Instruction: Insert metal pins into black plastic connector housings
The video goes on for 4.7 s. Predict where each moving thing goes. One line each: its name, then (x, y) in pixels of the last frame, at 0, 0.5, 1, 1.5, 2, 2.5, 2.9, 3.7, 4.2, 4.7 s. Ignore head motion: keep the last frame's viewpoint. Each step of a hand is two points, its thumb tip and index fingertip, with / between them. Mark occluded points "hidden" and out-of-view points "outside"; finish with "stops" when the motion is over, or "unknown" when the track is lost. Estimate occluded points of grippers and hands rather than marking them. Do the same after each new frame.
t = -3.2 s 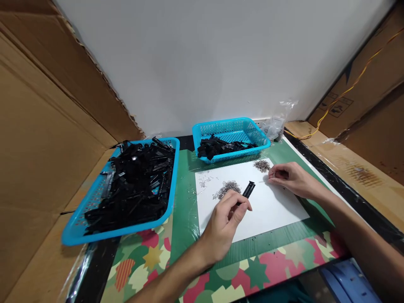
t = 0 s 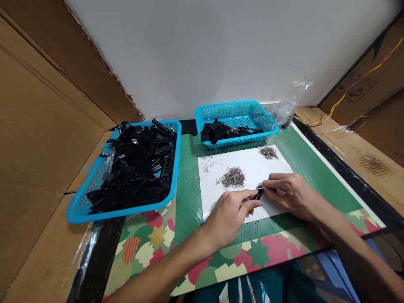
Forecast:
black plastic connector housing: (257, 194) (257, 194) (259, 194) (258, 195) (259, 191) (260, 193) (251, 190) (222, 162) (227, 166) (240, 173)
left hand: (260, 200)/(261, 194) (259, 202)/(262, 195) (259, 202)/(265, 197) (258, 202)/(264, 193) (256, 197)/(265, 195) (256, 201)/(265, 197) (259, 195)/(263, 191) (229, 173)/(233, 177) (233, 177)/(238, 181) (245, 187)/(248, 190)
right hand: (264, 187)/(265, 198) (265, 189)/(264, 194) (272, 165)/(268, 172) (272, 176)/(270, 181) (269, 178)/(269, 182) (268, 183)/(267, 187) (270, 176)/(271, 182) (245, 194)/(241, 193) (241, 192)/(243, 197) (246, 186)/(246, 187)

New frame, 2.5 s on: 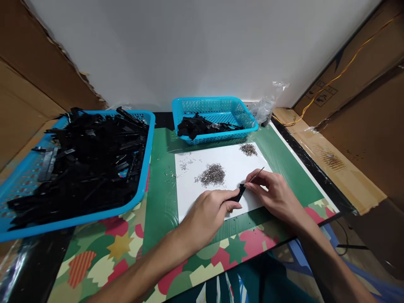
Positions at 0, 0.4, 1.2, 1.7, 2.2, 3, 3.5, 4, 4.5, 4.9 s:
black plastic connector housing: (239, 193) (231, 189) (200, 161) (205, 165) (219, 173) (222, 177) (226, 174) (233, 177) (236, 179) (235, 192)
thin metal pick tool: (256, 175) (262, 170) hidden hidden hidden (236, 207) (257, 209) (252, 214) (255, 217) (258, 209)
left hand: (235, 201)/(245, 197) (239, 194)/(242, 190) (208, 173)/(212, 177) (212, 177)/(217, 181) (223, 187)/(227, 191) (221, 186)/(219, 197) (227, 191)/(223, 169) (230, 193)/(234, 168) (231, 195)/(237, 170) (230, 191)/(240, 181)
right hand: (247, 182)/(246, 186) (250, 175)/(251, 180) (225, 194)/(221, 194) (220, 193)/(222, 197) (224, 186)/(225, 187) (234, 191)/(224, 197) (244, 191)/(242, 195) (244, 191)/(236, 199) (243, 192)/(235, 200) (241, 196)/(236, 197)

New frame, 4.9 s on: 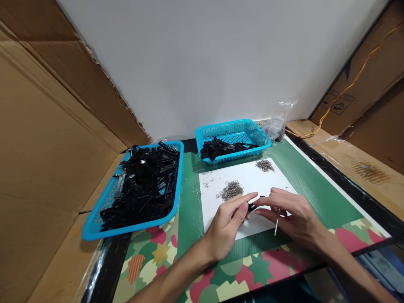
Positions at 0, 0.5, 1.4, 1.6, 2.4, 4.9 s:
thin metal pick tool: (277, 221) (279, 222) (269, 188) (264, 190) (260, 194) hidden
left hand: (248, 203)/(258, 193) (257, 216)/(255, 200) (250, 214)/(252, 212) (251, 215)/(254, 211) (253, 215)/(254, 215) (158, 162)/(157, 158)
right hand: (259, 208)/(255, 209) (265, 206)/(260, 210) (261, 192)/(262, 206) (254, 200)/(258, 207) (256, 202)/(257, 209) unknown

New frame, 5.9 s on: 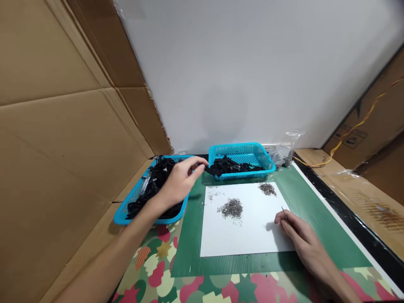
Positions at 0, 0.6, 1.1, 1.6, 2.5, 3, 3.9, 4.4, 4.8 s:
black plastic connector housing: (207, 168) (229, 218) (233, 212) (245, 219) (246, 225) (246, 225) (245, 224) (243, 219) (242, 211)
left hand: (205, 166)/(208, 166) (227, 198)/(226, 207) (239, 221)/(245, 204) (245, 231)/(252, 217) (248, 237)/(254, 232) (247, 235)/(252, 236) (245, 233)/(251, 229) (243, 230)/(252, 219) (246, 233)/(250, 230)
right hand: (281, 219)/(278, 228) (280, 190)/(287, 204) (277, 194)/(280, 199) (278, 192)/(280, 195) (268, 198)/(271, 201) (265, 199)/(268, 201) (270, 208)/(268, 208) (265, 210)/(268, 213) (250, 228)/(255, 234)

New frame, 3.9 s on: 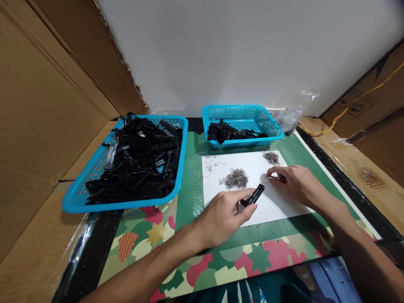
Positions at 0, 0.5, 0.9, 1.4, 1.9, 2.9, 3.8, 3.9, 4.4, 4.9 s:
black plastic connector housing: (254, 196) (252, 191) (251, 182) (249, 182) (251, 184) (259, 199) (258, 199) stops
left hand: (258, 206)/(260, 200) (255, 203)/(261, 190) (259, 206)/(260, 202) (255, 201)/(254, 205) (256, 203)/(255, 206) (259, 211)/(264, 203) stops
right hand: (272, 177)/(268, 177) (269, 179)/(270, 182) (261, 200)/(262, 204) (257, 202)/(254, 206) (261, 206)/(256, 210) (271, 197)/(272, 204) (270, 198)/(267, 202) (270, 197)/(267, 202) (271, 198)/(269, 203) (269, 196)/(271, 203)

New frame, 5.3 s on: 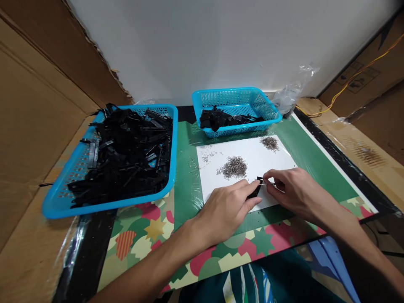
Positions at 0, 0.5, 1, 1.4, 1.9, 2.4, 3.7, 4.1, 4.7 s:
black plastic connector housing: (256, 188) (256, 188) (256, 188) (256, 187) (256, 186) (256, 187) (239, 166) (227, 156) (242, 164)
left hand: (260, 199)/(262, 186) (260, 199)/(262, 190) (260, 200)/(263, 187) (260, 198)/(263, 188) (259, 198)/(263, 187) (259, 198)/(263, 190) (246, 172)/(247, 165) (237, 168)/(241, 170) (249, 180)/(253, 182)
right hand: (267, 183)/(264, 187) (265, 181)/(263, 185) (265, 183)/(262, 187) (267, 182)/(261, 184) (279, 159)/(270, 171) (269, 170)/(270, 177) (270, 164)/(279, 182) (247, 179)/(249, 183) (255, 180)/(254, 182)

